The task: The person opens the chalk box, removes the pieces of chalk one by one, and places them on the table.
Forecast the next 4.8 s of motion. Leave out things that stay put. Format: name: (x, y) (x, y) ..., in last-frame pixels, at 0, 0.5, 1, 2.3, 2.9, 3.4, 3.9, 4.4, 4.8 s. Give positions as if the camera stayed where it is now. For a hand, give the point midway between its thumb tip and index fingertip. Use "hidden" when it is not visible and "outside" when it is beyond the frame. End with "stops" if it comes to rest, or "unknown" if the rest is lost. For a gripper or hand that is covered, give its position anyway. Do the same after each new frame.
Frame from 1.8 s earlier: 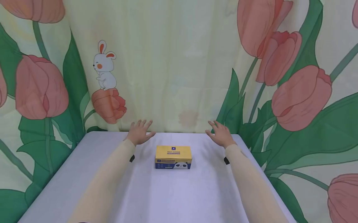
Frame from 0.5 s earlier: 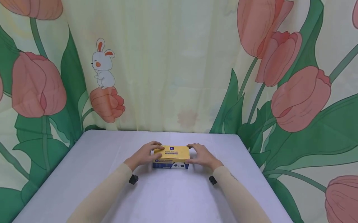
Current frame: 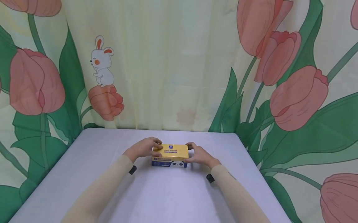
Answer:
left hand: (164, 153) (165, 153) (164, 153) (159, 133) (162, 140) (164, 143) (154, 140) (151, 141) (156, 143)
right hand: (186, 153) (185, 154) (185, 154) (186, 154) (186, 154) (186, 144) (191, 142) (192, 149) (187, 149)

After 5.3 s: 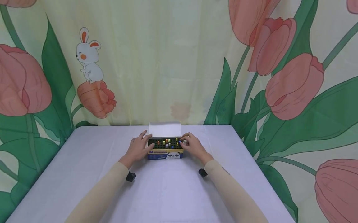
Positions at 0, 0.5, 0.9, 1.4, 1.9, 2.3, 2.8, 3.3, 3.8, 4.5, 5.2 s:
blue chalk stick: (181, 141) (180, 141) (180, 141) (181, 140) (180, 140) (180, 139) (180, 139) (181, 138) (185, 134) (192, 133) hidden
right hand: (182, 143) (181, 143) (181, 143) (181, 142) (181, 142) (181, 140) (181, 138) (184, 133) (185, 127) (191, 125) (203, 127)

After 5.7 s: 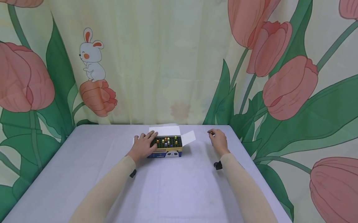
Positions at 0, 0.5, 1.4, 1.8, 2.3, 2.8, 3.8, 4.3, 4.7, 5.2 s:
right hand: (211, 134) (218, 140) (222, 146) (223, 147) (217, 137) (181, 133) (177, 145) (177, 144) (177, 142) (177, 140)

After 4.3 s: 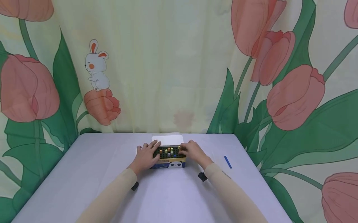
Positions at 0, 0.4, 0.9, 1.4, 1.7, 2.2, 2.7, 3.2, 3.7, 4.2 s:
yellow chalk stick: (180, 152) (180, 151) (180, 151) (180, 150) (181, 149) (181, 149) (186, 147) (191, 146) (198, 145) (203, 148)
right hand: (180, 153) (181, 152) (181, 150) (181, 147) (182, 146) (185, 143) (187, 138) (190, 137) (198, 137) (202, 140)

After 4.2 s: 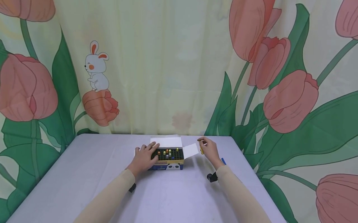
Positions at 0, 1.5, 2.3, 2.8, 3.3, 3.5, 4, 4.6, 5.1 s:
yellow chalk stick: (201, 149) (213, 165) hidden hidden hidden hidden hidden (219, 166) (218, 165)
right hand: (200, 142) (211, 158) (214, 159) (217, 159) (217, 159) (218, 159) (218, 160) (219, 158) (214, 144)

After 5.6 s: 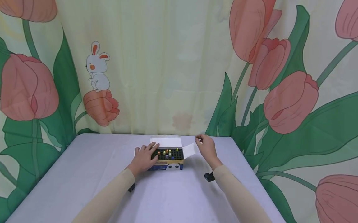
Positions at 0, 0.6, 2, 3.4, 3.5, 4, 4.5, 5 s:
right hand: (198, 139) (185, 147) (174, 161) (175, 159) (175, 159) (175, 157) (175, 156) (176, 152)

